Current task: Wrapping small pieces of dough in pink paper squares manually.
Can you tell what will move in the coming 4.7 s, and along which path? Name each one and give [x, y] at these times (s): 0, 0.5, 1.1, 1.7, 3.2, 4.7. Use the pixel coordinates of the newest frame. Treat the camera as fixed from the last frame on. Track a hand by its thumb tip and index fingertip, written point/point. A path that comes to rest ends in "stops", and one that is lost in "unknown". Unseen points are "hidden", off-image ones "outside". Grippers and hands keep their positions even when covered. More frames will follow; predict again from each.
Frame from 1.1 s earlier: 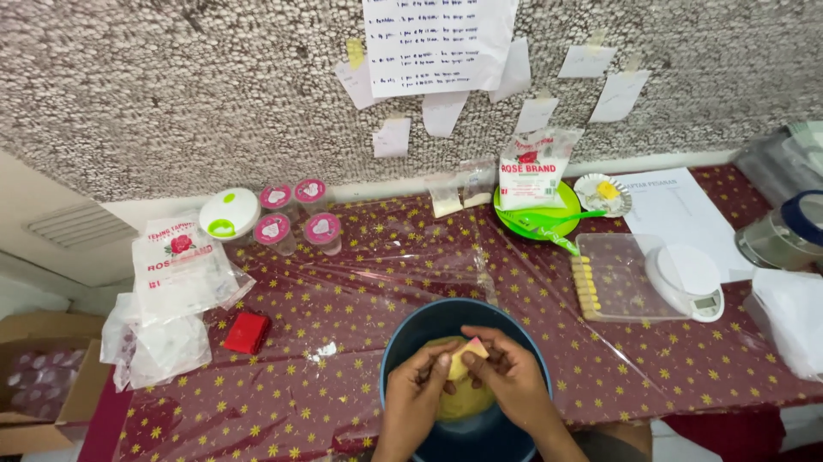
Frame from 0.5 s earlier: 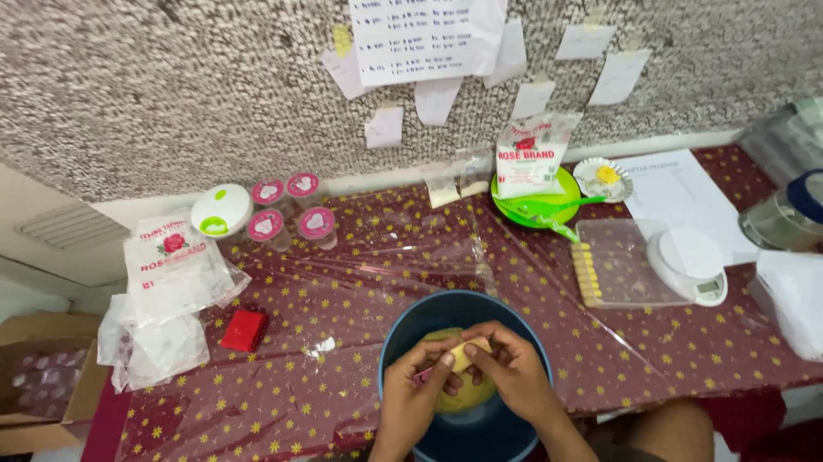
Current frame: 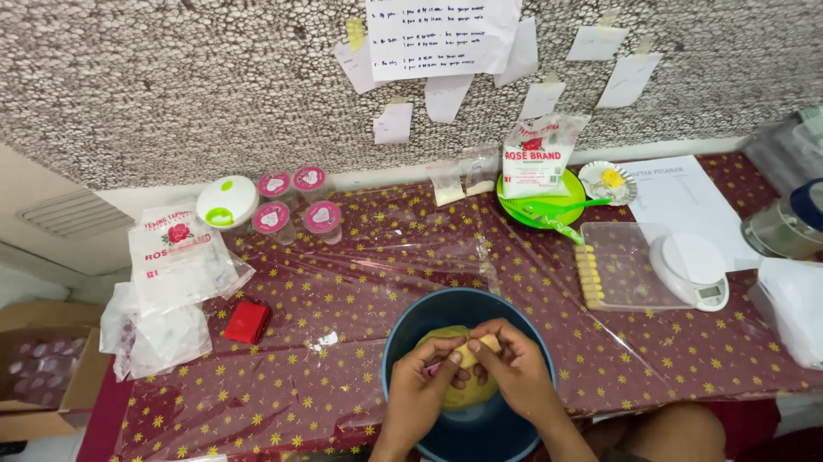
small yellow dough piece in pink wrapper: [473, 352] [473, 345] [471, 330] stops
left hand: [459, 354]/[468, 343] [460, 353]/[467, 339] [449, 345]/[458, 326] [455, 354]/[456, 315] [455, 355]/[459, 317] [446, 353]/[464, 323]
right hand: [469, 344]/[472, 344] [479, 335]/[472, 330] [483, 328]/[481, 303] [456, 347]/[474, 300] [463, 341]/[482, 297] [475, 332]/[482, 300]

